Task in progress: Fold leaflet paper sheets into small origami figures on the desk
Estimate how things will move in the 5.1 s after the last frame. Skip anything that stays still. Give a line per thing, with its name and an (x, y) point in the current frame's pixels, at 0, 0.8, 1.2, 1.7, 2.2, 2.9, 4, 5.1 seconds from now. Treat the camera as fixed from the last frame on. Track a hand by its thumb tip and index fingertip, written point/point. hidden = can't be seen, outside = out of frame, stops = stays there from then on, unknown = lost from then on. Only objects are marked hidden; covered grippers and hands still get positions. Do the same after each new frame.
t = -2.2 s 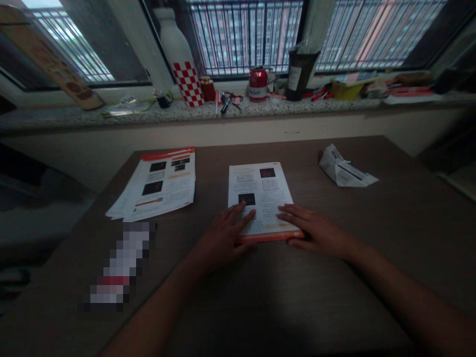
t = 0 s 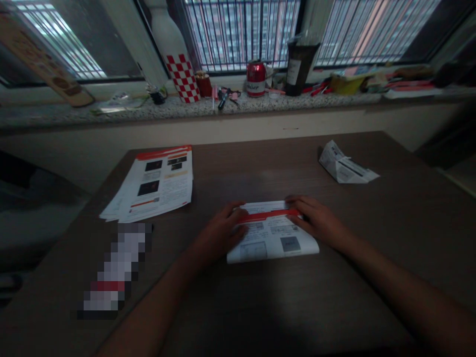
left hand: (245, 226)/(249, 216) (245, 221)/(249, 208) (244, 214)/(245, 207) (243, 210)/(243, 207) (243, 212)/(241, 209) (185, 231)/(173, 215) (245, 211)/(244, 204) (247, 216)/(243, 213)
right hand: (290, 217)/(287, 212) (290, 212)/(286, 203) (289, 209)/(286, 203) (287, 206)/(288, 203) (287, 206)/(289, 204) (287, 206)/(289, 205) (287, 206)/(289, 204) (291, 211)/(294, 207)

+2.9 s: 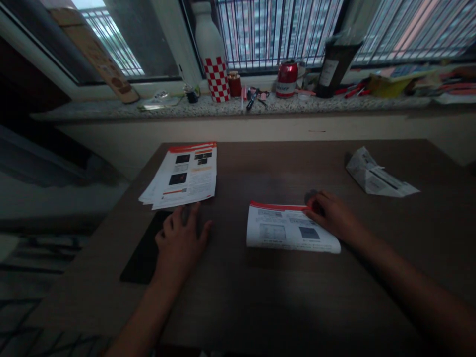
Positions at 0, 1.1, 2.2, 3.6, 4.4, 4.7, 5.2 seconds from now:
left hand: (208, 221)/(198, 205) (263, 210)/(262, 203) (265, 214)/(261, 211) stops

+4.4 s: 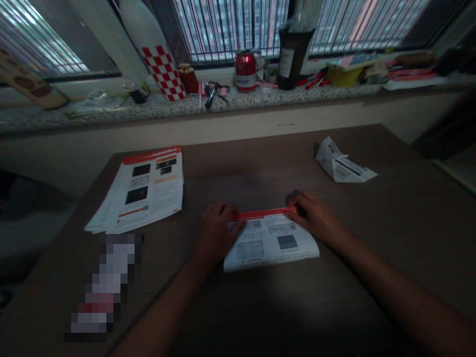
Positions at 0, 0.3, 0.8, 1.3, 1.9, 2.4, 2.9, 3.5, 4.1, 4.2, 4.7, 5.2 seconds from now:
left hand: (241, 220)/(238, 215) (242, 220)/(238, 215) (243, 219)/(238, 215) (243, 219)/(238, 215) (243, 220)/(238, 215) (243, 220)/(237, 220) (243, 220)/(237, 218) (243, 220)/(238, 217) (243, 220)/(241, 214) (243, 221)/(250, 213) (260, 236)/(266, 224) (265, 242)/(269, 222)

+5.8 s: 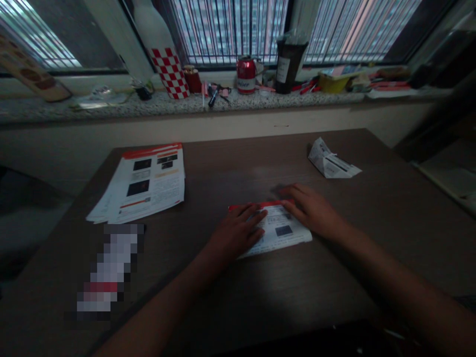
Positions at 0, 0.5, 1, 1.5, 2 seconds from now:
right hand: (281, 206)/(277, 196) (267, 236)/(265, 208) (267, 238)/(265, 207) (264, 243)/(266, 207) (268, 241)/(269, 206)

